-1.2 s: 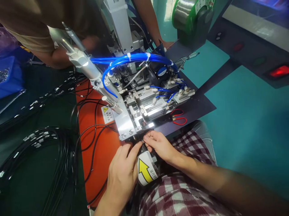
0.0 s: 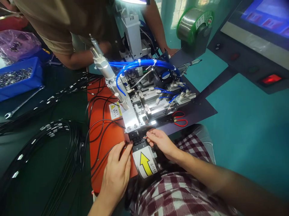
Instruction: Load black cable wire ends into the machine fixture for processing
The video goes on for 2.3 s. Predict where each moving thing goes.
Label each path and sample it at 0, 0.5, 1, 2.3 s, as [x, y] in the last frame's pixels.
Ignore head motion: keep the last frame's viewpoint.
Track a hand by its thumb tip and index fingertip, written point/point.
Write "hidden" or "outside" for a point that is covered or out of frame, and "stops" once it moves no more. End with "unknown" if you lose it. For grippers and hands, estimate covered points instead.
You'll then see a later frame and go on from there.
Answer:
black cable: [100, 164] [97, 168] [105, 151] [105, 151]
left hand: [128, 158]/[132, 144] [125, 149]/[128, 137] [82, 207]/[76, 214] [120, 184]/[116, 164]
right hand: [146, 131]/[148, 138] [173, 133]/[172, 137] [181, 156]/[182, 152] [145, 175]/[149, 173]

